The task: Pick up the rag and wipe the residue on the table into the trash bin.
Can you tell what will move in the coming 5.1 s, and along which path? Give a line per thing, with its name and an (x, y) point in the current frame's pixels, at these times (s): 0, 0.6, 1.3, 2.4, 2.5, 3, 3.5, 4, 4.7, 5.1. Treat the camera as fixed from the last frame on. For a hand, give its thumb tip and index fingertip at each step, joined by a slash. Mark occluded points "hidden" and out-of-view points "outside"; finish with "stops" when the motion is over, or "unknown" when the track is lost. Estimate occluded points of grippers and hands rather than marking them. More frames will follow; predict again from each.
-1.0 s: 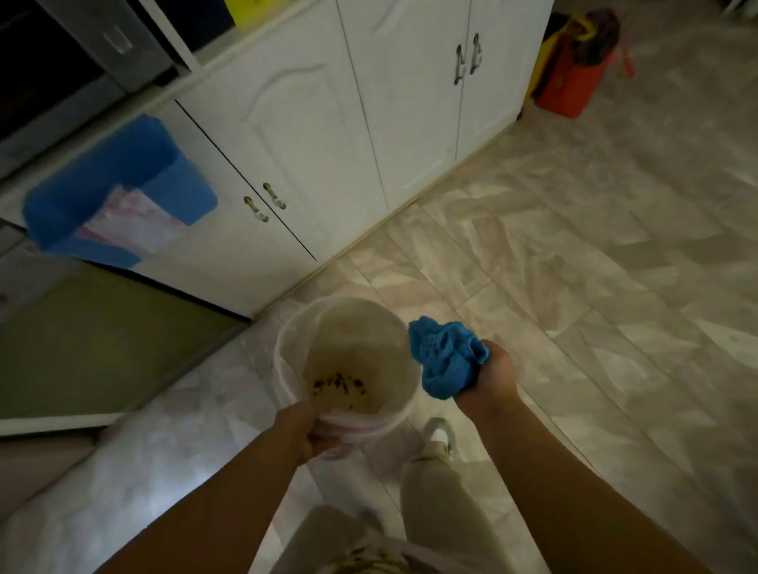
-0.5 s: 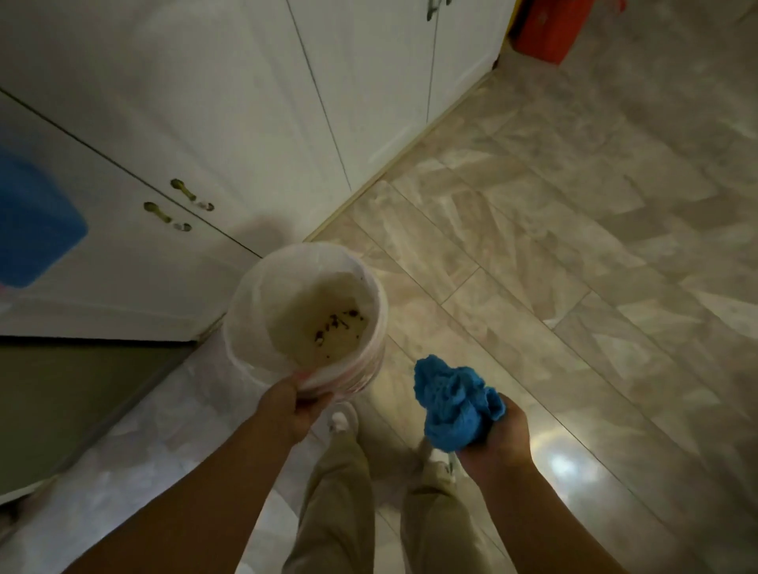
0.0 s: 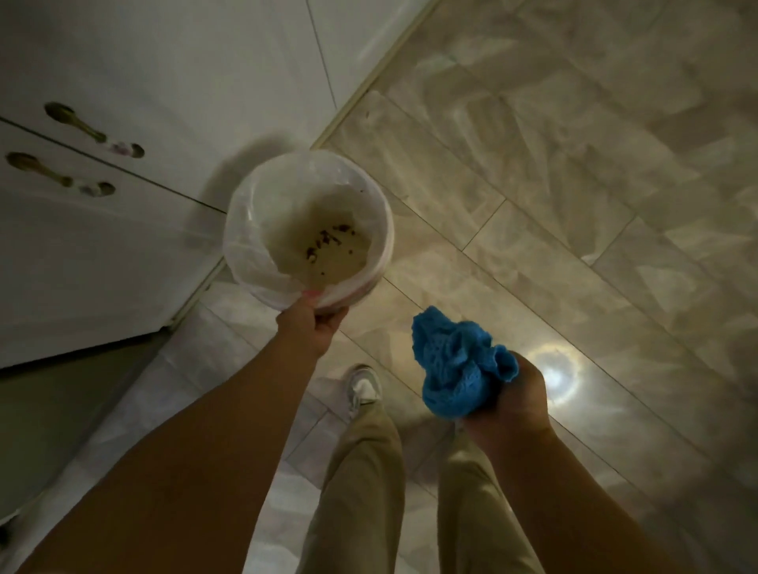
small trash bin with white liner: (309, 231) (298, 193) (294, 209) (294, 209) (294, 209) hidden hidden hidden hidden hidden
blue terry rag: (459, 362) (449, 325) (455, 313) hidden hidden hidden hidden hidden hidden hidden
left hand: (328, 293)/(322, 289) (317, 255)/(317, 250) (392, 286)/(412, 318) unknown
right hand: (479, 351)/(469, 346) (459, 315)/(452, 310) (479, 311)/(469, 299) unknown

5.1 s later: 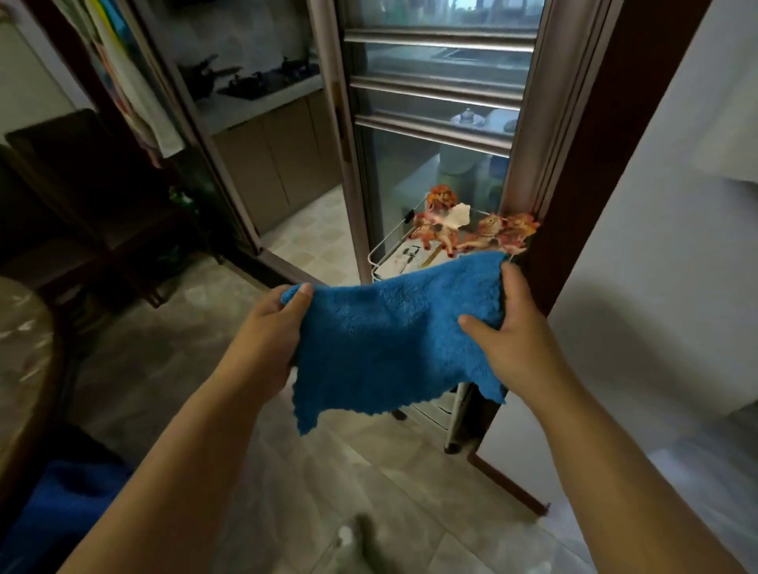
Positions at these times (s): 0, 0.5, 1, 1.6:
blue terry rag: (399, 337) (371, 278) (418, 276) (424, 286)
left hand: (308, 283)/(325, 288) (371, 261)/(373, 252) (406, 245)/(398, 234) (414, 257)/(419, 253)
right hand: (459, 313)/(489, 252) (329, 309)/(327, 295) (444, 264)/(444, 253) (452, 267)/(460, 254)

